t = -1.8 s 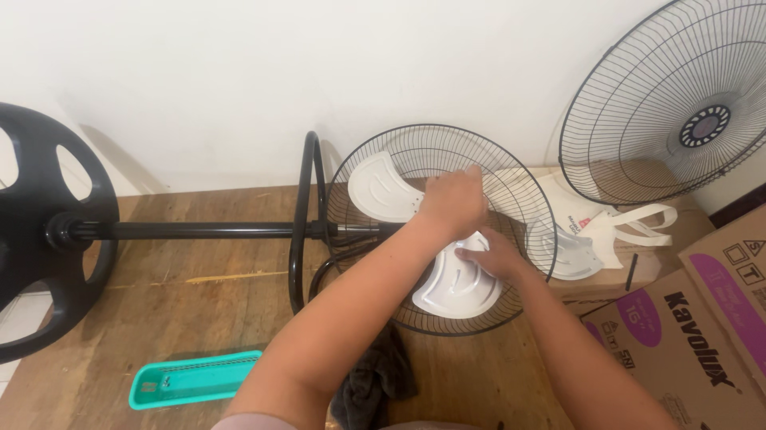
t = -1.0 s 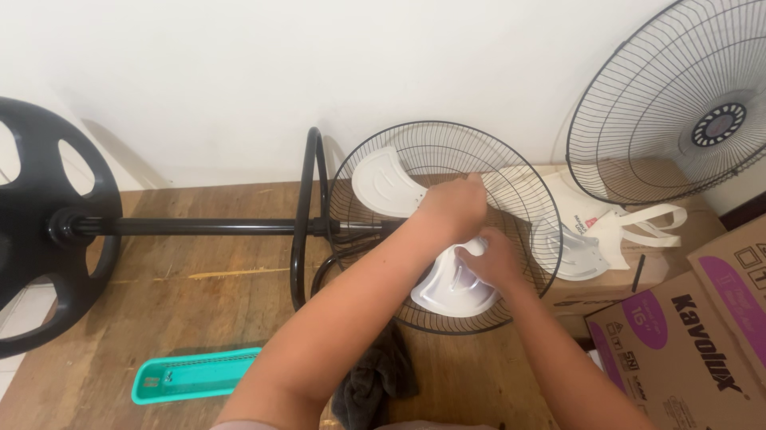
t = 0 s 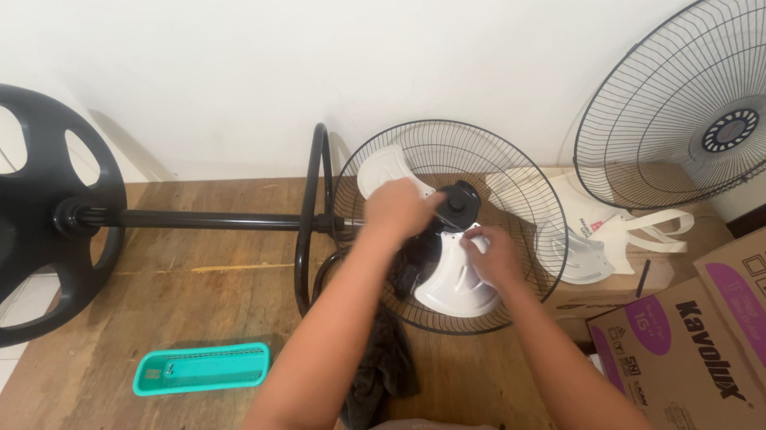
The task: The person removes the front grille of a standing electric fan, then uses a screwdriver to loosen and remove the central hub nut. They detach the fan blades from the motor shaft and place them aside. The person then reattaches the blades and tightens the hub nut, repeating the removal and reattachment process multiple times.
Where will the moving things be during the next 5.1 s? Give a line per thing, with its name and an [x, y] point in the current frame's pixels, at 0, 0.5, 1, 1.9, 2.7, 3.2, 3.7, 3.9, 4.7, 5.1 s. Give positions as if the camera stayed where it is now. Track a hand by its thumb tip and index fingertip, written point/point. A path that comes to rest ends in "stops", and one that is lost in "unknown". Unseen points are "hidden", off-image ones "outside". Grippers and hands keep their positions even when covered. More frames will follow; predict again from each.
red-handled screwdriver: [440, 217] [394, 263] [398, 276] hidden [408, 280] stops
small metal screw: hidden hidden hidden [410, 266] [244, 356] [179, 376] hidden hidden hidden [221, 211]
left hand: [442, 196]/[413, 215] [389, 265]/[387, 260] [382, 275]/[386, 273] [389, 284]/[387, 278] [248, 360]/[243, 360] [149, 408]/[138, 403] [166, 400]/[139, 388] [164, 400]/[139, 390] [128, 319]/[114, 313] [219, 232]/[208, 219]
right hand: [462, 242]/[466, 238] [489, 234]/[493, 232] [475, 251]/[479, 249] [410, 267]/[412, 261] [250, 353]/[249, 347] [181, 381]/[180, 373] [188, 382]/[178, 381] [192, 380]/[180, 380] [127, 295]/[115, 288] [230, 207]/[227, 197]

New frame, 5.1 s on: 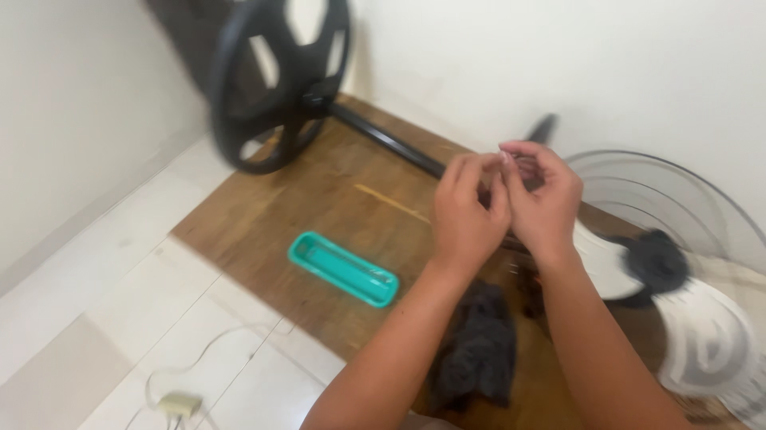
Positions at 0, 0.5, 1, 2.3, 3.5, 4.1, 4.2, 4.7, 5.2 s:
fan rotor with white blades and black hub: [653, 262] [653, 262] [635, 252] [638, 255] [639, 262] stops
red-handled screwdriver: [561, 300] [554, 296] [547, 292] hidden hidden hidden hidden hidden hidden
left hand: [498, 174]/[498, 159] [594, 302]/[572, 293] [529, 282]/[531, 281] [653, 239]/[657, 228] [704, 248]/[691, 241] [713, 250]/[706, 224] [702, 253]/[704, 230] [693, 256]/[684, 234] [681, 255]/[677, 247]
right hand: [504, 156]/[504, 146] [670, 247]/[675, 243] [658, 282]/[679, 275] [638, 286]/[683, 257] [637, 288]/[679, 258] [637, 287]/[676, 257] [635, 286]/[678, 256] [635, 286]/[674, 261] [630, 279]/[672, 266]

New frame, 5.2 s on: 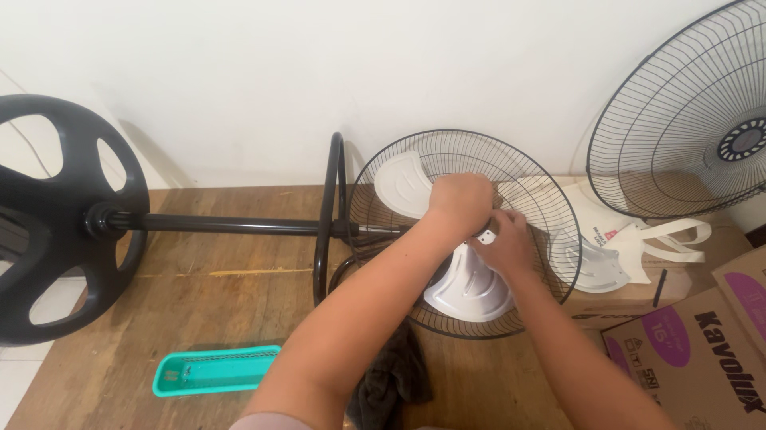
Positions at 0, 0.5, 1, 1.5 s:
left hand: [478, 208]/[473, 203] [471, 194]/[470, 188] [481, 202]/[475, 204] [469, 193]/[457, 194]
right hand: [467, 240]/[489, 214] [474, 241]/[472, 239] stops

